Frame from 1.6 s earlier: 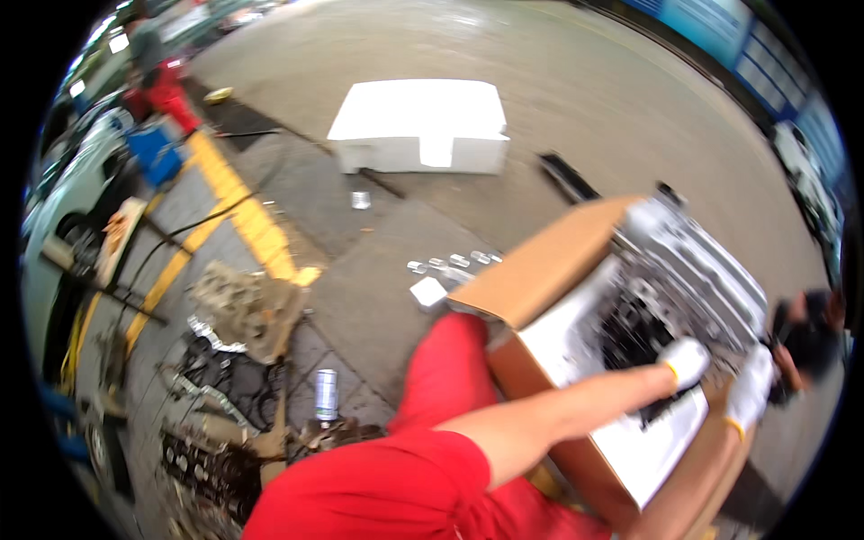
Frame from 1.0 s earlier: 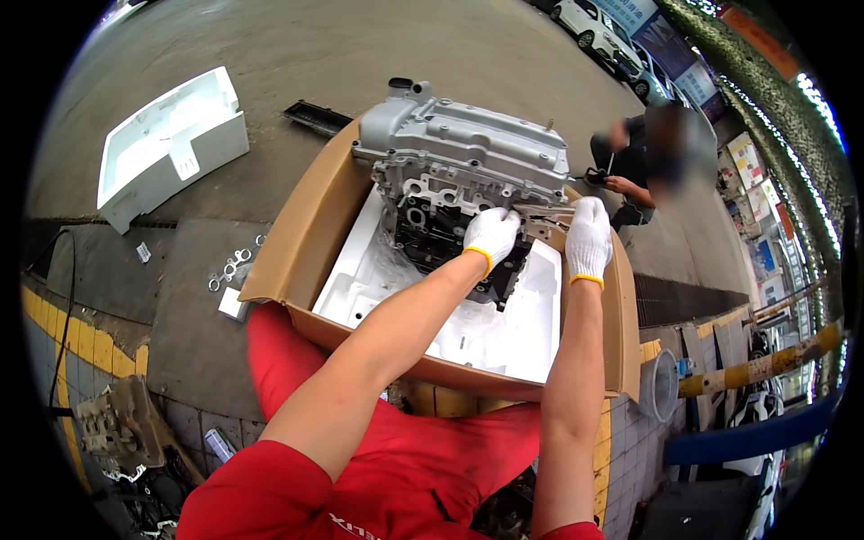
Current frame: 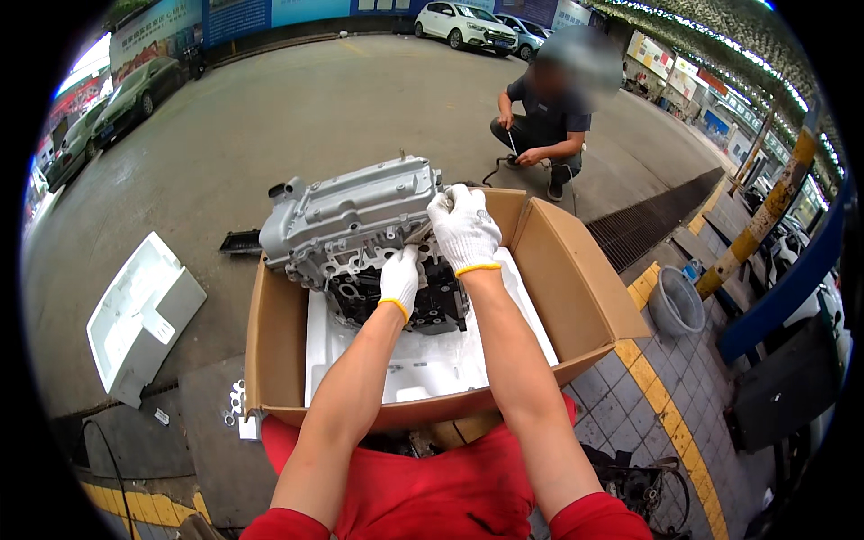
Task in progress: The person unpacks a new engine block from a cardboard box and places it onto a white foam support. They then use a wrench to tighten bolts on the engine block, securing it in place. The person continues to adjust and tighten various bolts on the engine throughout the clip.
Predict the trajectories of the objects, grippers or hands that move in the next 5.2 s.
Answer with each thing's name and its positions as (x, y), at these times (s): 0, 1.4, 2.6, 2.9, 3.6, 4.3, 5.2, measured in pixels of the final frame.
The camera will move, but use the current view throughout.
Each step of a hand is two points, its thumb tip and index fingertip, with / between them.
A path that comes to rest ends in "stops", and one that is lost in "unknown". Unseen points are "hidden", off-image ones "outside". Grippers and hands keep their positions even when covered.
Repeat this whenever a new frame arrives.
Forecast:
metal locking pliers: (424, 229) (446, 238) (430, 239) (431, 240) (435, 241) (421, 231) (426, 239)
right hand: (440, 199)/(449, 201) (474, 207)/(474, 214) (456, 204)/(461, 207) (457, 210)/(462, 210) (466, 213)/(470, 215) (423, 200)/(438, 206) (449, 205)/(460, 206)

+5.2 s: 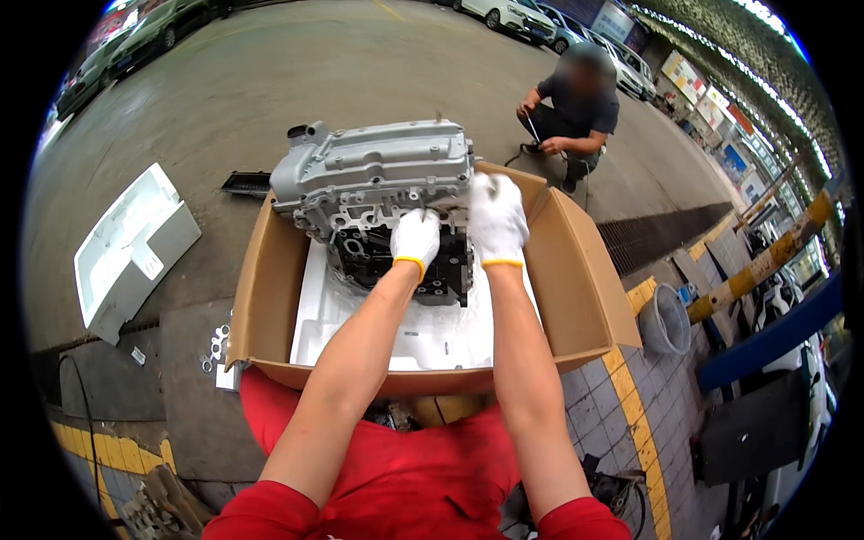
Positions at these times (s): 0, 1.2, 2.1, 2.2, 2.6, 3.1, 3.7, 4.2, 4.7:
metal locking pliers: (452, 207) (445, 203) (476, 219) (477, 219) (460, 207) (455, 207) (476, 219) (463, 208) (449, 201)
left hand: (430, 211)/(429, 222) (431, 210)/(425, 224) (435, 209)/(451, 219) (436, 209)/(449, 221) stops
right hand: (484, 177)/(492, 181) (465, 169)/(473, 173) (515, 210)/(501, 213) (516, 207)/(503, 211) (496, 180)/(495, 178) (488, 176)/(490, 173) (515, 207)/(506, 208) (498, 181)/(498, 183) (475, 169)/(482, 172)

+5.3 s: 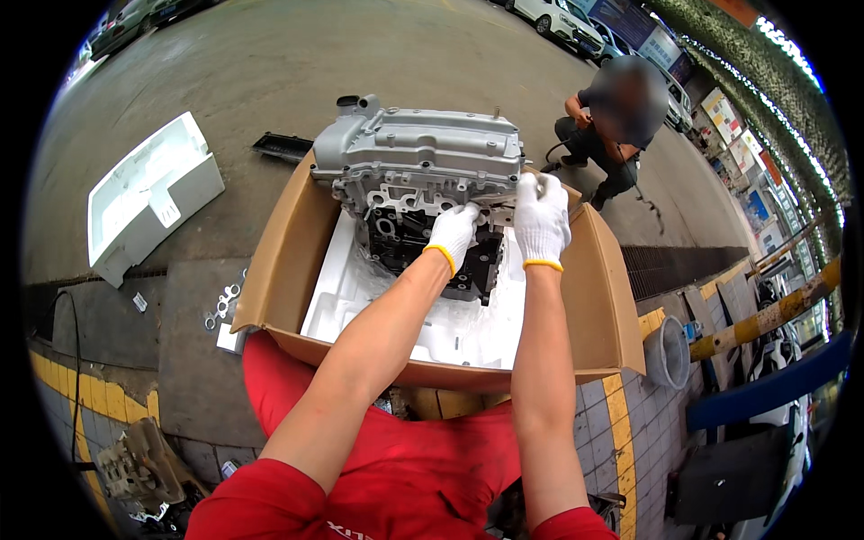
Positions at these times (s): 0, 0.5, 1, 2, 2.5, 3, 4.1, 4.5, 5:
metal locking pliers: (497, 201) (502, 208) (513, 216) (515, 220) (505, 213) (519, 218) (501, 213) (504, 211) (510, 211)
left hand: (478, 203)/(484, 217) (480, 204)/(484, 215) (484, 203)/(485, 214) (479, 203)/(489, 216) (473, 203)/(480, 217) (477, 202)/(482, 216) (462, 193)/(479, 213) stops
right hand: (534, 178)/(540, 183) (542, 187)/(546, 193) (552, 203)/(552, 208) (556, 210)/(552, 217) (549, 201)/(535, 211) (579, 215)/(546, 201) (547, 207)/(522, 212) (548, 206)/(529, 212) (552, 205)/(543, 206)

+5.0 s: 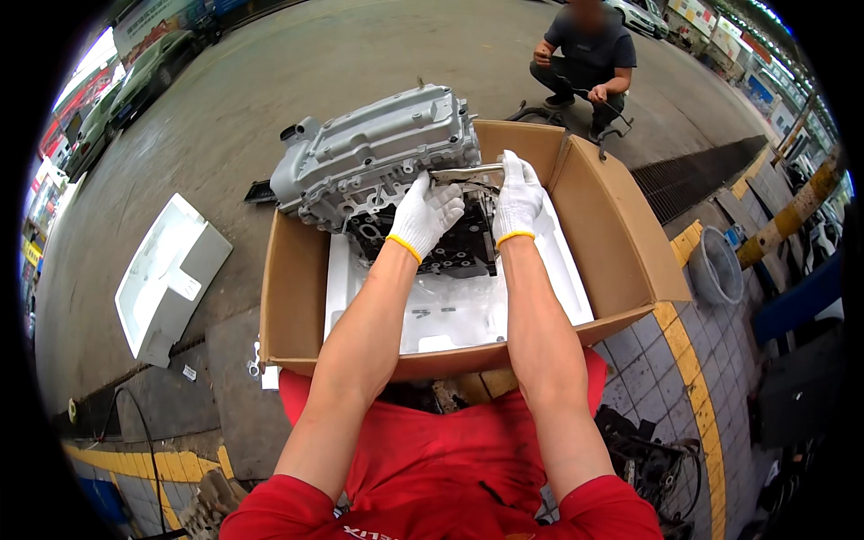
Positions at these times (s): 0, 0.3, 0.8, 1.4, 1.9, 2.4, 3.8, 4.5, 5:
left hand: (421, 173)/(448, 186) (417, 172)/(448, 185) (419, 173)/(449, 182) (425, 179)/(442, 186) (428, 179)/(431, 186) (423, 179)/(427, 188) (438, 177)/(446, 192) stops
right hand: (509, 151)/(502, 156) (506, 156)/(499, 161) (480, 135)/(488, 140) (509, 163)/(517, 162) (489, 147)/(505, 149) (496, 154)/(512, 157) (521, 164)/(521, 163) (516, 157)/(519, 158) (513, 151)/(517, 152)

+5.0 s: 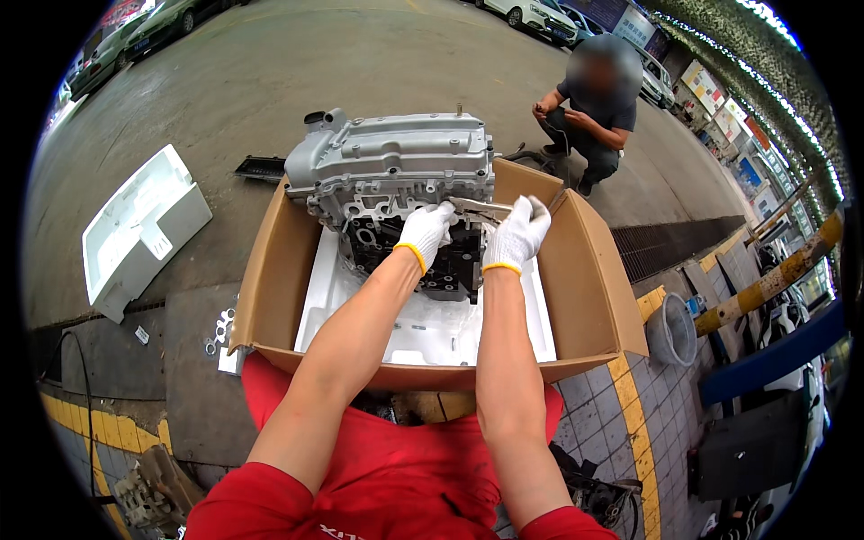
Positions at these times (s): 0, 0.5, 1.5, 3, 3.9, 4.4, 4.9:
metal locking pliers: (482, 211) (479, 208) (473, 204) (488, 215) (467, 199) stops
right hand: (526, 196)/(529, 197) (522, 189)/(527, 190) (514, 184)/(520, 186) (521, 205)/(525, 209) (499, 174)/(509, 175) stops

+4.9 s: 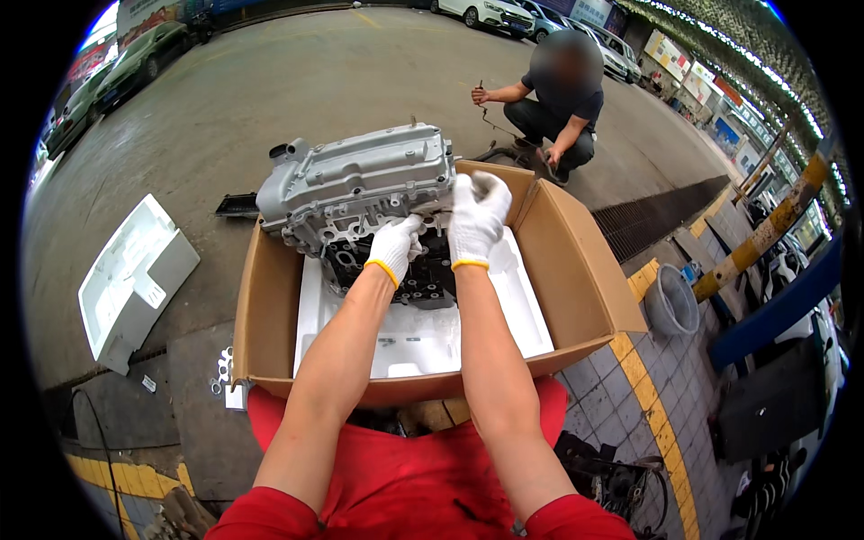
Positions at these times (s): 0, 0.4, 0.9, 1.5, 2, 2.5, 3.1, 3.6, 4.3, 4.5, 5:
metal locking pliers: (435, 208) (456, 219) (456, 223) (429, 207) (438, 206) (437, 209) (439, 211) (451, 218) (453, 215) (450, 213) (499, 248)
left hand: (418, 215)/(420, 225) (426, 216)/(423, 222) (421, 215)/(429, 225) (402, 214)/(403, 219) (412, 211)/(414, 220) (416, 210)/(418, 221) (417, 214)/(416, 219) (413, 213)/(427, 222) (402, 210)/(427, 227) (395, 209)/(426, 230) (409, 211)/(429, 219)
right hand: (466, 179)/(478, 179) (495, 197)/(497, 199) (498, 208)/(499, 207) (451, 176)/(462, 178) (460, 176)/(473, 177) (459, 174)/(474, 174) (472, 180)/(482, 180) (498, 200)/(494, 202) (508, 192)/(487, 194) (503, 184)/(482, 188) (525, 191)/(507, 199)

